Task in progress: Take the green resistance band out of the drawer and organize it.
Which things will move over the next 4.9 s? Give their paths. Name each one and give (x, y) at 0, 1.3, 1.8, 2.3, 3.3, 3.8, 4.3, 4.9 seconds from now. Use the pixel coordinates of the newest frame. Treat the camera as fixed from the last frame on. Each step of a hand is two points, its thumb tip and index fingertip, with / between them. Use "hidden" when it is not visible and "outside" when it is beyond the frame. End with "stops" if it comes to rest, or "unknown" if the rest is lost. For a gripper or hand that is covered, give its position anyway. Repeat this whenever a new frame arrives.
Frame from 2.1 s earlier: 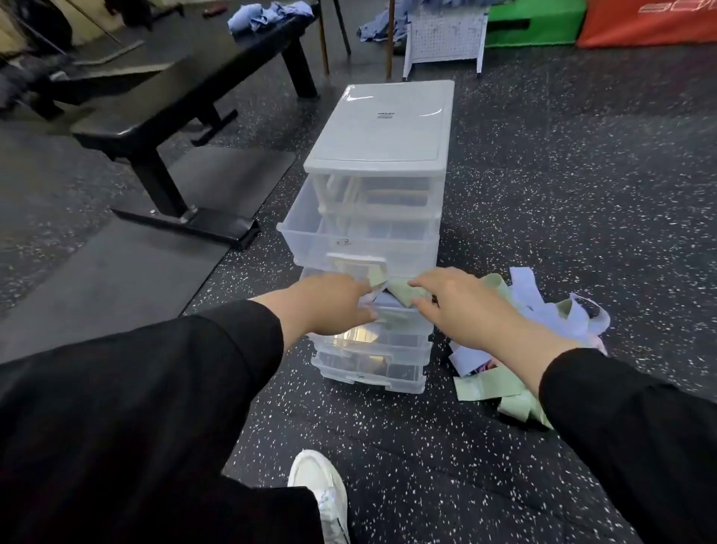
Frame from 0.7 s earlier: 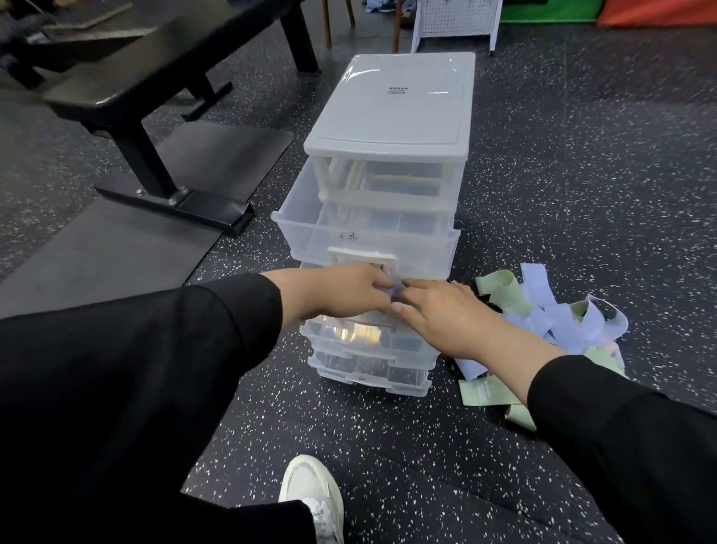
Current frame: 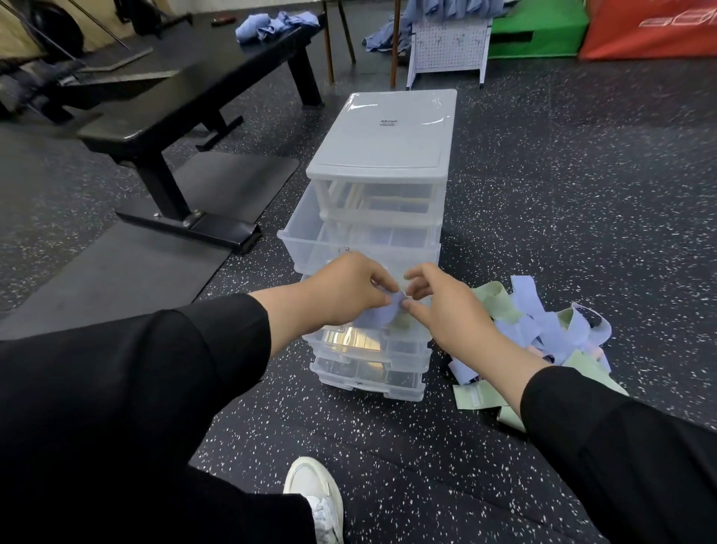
green resistance band bunch: (403, 321) (403, 321) (403, 321) (403, 321) (403, 321) (403, 321) (406, 318) (410, 306)
lavender resistance band: (381, 311) (509, 283) (538, 306) (487, 373) stops
pink resistance band: hidden (470, 364) (460, 355) (468, 353) (507, 280) (532, 351) hidden hidden
left hand: (387, 298)/(395, 289) (419, 313)/(420, 303) (424, 326)/(430, 304) (409, 313)/(421, 319) (416, 263)/(419, 254) (390, 336)/(387, 300) (402, 317)/(406, 297) (392, 317)/(383, 309)
right hand: (403, 302)/(405, 282) (544, 295)/(532, 294) (556, 319)/(569, 314) (450, 332)/(451, 309) (491, 225)/(484, 232) (513, 299)/(519, 299) (415, 329)/(417, 296) (428, 270)/(428, 258)

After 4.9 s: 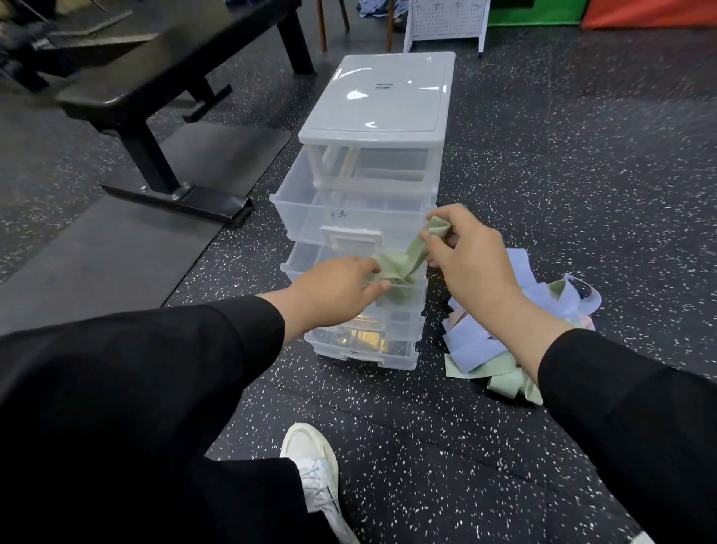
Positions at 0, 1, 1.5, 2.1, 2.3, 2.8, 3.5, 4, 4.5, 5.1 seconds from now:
green resistance band bunch: (406, 261) (424, 255) (417, 263) (463, 206) (507, 138) outside outside outside outside outside
left hand: (386, 282)/(377, 276) (410, 294)/(390, 292) (382, 275)/(387, 268) (406, 175)/(429, 162) (434, 101)/(464, 40) (576, 191)/(601, 180) (602, 243)/(639, 209) (568, 206)/(583, 207) (596, 194)/(591, 196) (599, 180)/(589, 178)
right hand: (423, 233)/(424, 221) (428, 250)/(433, 239) (417, 254)/(425, 257) (488, 154)/(499, 126) (553, 91)/(559, 41) (655, 176)/(619, 168) (633, 212)/(611, 224) (639, 214)/(620, 219) (614, 205)/(577, 212) (602, 185)/(588, 182)

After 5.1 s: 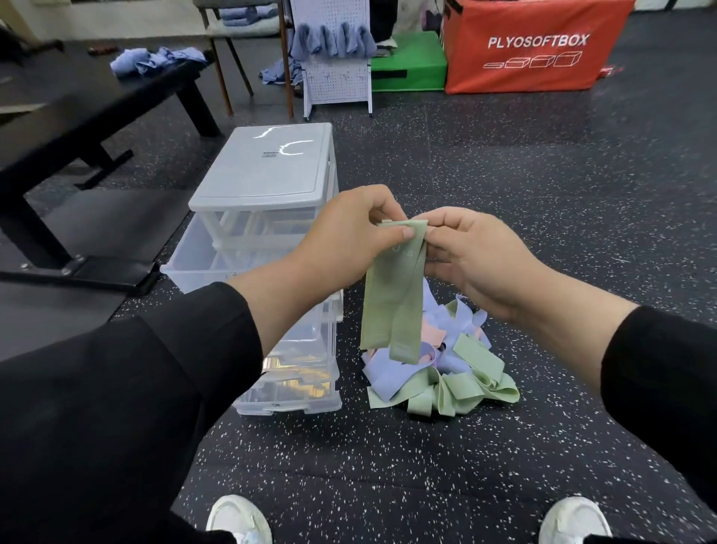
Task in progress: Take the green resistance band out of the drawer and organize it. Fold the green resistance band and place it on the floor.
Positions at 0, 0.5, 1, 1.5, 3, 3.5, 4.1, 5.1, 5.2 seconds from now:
green resistance band bunch: (395, 289) (392, 277) (429, 211) (529, 212) (585, 364) (568, 379) stops
green resistance band: (479, 358) (479, 358) (479, 358) (479, 358) (479, 358) (479, 358) (468, 349) (514, 288) (518, 276)
left hand: (410, 232)/(402, 231) (405, 212)/(399, 193) (448, 124)/(446, 131) (531, 126)/(533, 137) (581, 299)/(572, 292) (510, 400)/(509, 399) (441, 357)/(441, 361) (502, 301)/(494, 281) (516, 290)/(501, 265)
right hand: (417, 234)/(406, 233) (427, 216)/(407, 209) (438, 178)/(431, 178) (534, 210)/(533, 221) (577, 381)/(572, 376) (562, 405)/(550, 390) (482, 354)/(466, 326) (524, 265)/(521, 276) (525, 260)/(522, 270)

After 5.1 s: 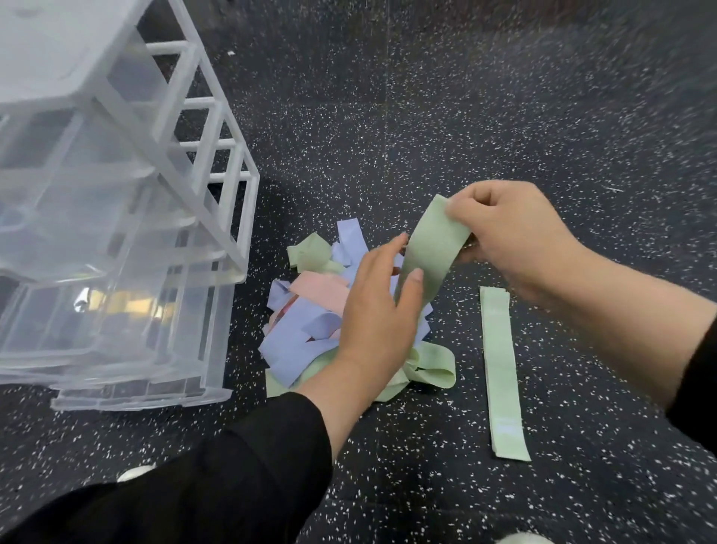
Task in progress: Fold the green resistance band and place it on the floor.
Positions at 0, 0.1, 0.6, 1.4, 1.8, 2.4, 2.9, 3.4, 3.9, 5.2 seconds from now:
green resistance band: (431, 249) (433, 231) (426, 219) (555, 282) (558, 338) (524, 363) (510, 354) stops
green resistance band: hidden hidden (405, 318) (405, 318) (405, 318) (405, 318) (405, 318) (405, 318) (410, 320) (450, 278)
green resistance band: (429, 365) (429, 365) (429, 365) (429, 365) (429, 365) (429, 365) (427, 361) (428, 349) (423, 365) (429, 366)
left hand: (414, 269)/(406, 235) (432, 253)/(415, 210) (405, 207)/(424, 207) (530, 201)/(545, 198) (548, 243)/(542, 237) (435, 360)/(424, 361) (404, 387)/(401, 378) (400, 373)/(395, 370) (385, 334)/(396, 323) (437, 245)/(427, 221)
right hand: (452, 210)/(446, 228) (449, 201)/(443, 219) (450, 227)/(438, 215) (534, 328)/(523, 317) (536, 382)/(527, 376) (502, 374)/(492, 353) (457, 403)/(445, 378) (457, 353)/(457, 350) (450, 368)/(451, 367) (471, 223)/(464, 238)

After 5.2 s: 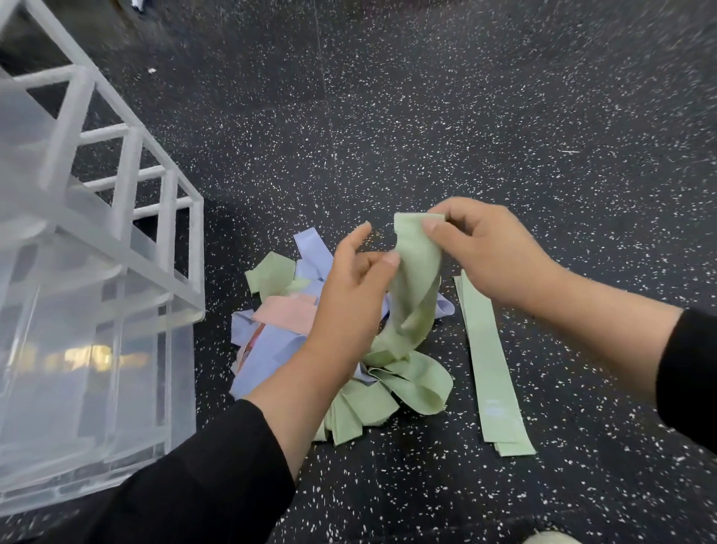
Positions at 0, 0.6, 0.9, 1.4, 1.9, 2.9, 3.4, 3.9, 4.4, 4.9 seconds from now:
green resistance band: (414, 286) (401, 212) (409, 213) (499, 241) (520, 342) (492, 357) stops
green resistance band: (417, 380) (417, 380) (417, 380) (417, 380) (417, 380) (408, 374) (410, 373) (431, 353) (451, 263) (471, 216)
left hand: (393, 253)/(378, 226) (401, 202)/(419, 198) (390, 185)/(407, 182) (488, 148)/(506, 152) (519, 231)/(515, 233) (390, 382)/(386, 372) (396, 388)/(381, 369) (435, 320)/(441, 333) (462, 214)/(449, 237) (466, 165)/(487, 162)
right hand: (426, 221)/(421, 239) (402, 228)/(382, 221) (416, 221)/(412, 182) (488, 270)/(475, 276) (525, 354)/(515, 349) (451, 436)/(429, 409) (447, 426)/(426, 388) (449, 329)/(445, 288) (462, 235)/(453, 235) (465, 237)/(458, 234)

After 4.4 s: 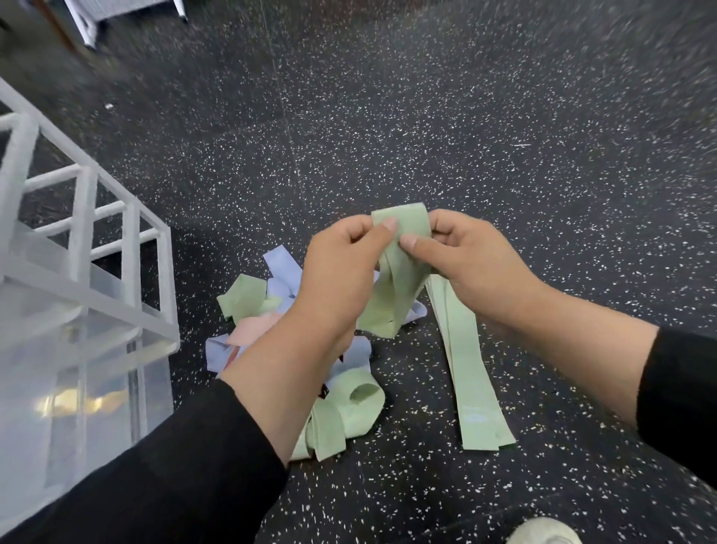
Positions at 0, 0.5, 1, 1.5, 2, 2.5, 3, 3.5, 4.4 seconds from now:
green resistance band: (397, 269) (407, 223) (462, 240) (458, 359) stops
green resistance band: (350, 406) (350, 406) (350, 406) (350, 406) (350, 406) (339, 415) (322, 398) (288, 375) (153, 338)
left hand: (399, 222)/(394, 243) (396, 175)/(415, 170) (449, 153)/(457, 152) (422, 244)/(411, 230) (344, 418)/(340, 392) (318, 463)/(318, 443) (307, 452)/(310, 435) (283, 371)/(270, 332) (104, 281)/(126, 272)
right hand: (405, 241)/(398, 241) (406, 243)/(405, 239) (461, 298)/(452, 290) (478, 355)/(499, 324) (413, 377)/(400, 352) (377, 409)/(358, 402) (348, 369)/(352, 374) (274, 341)/(298, 355) (162, 235)/(188, 290)

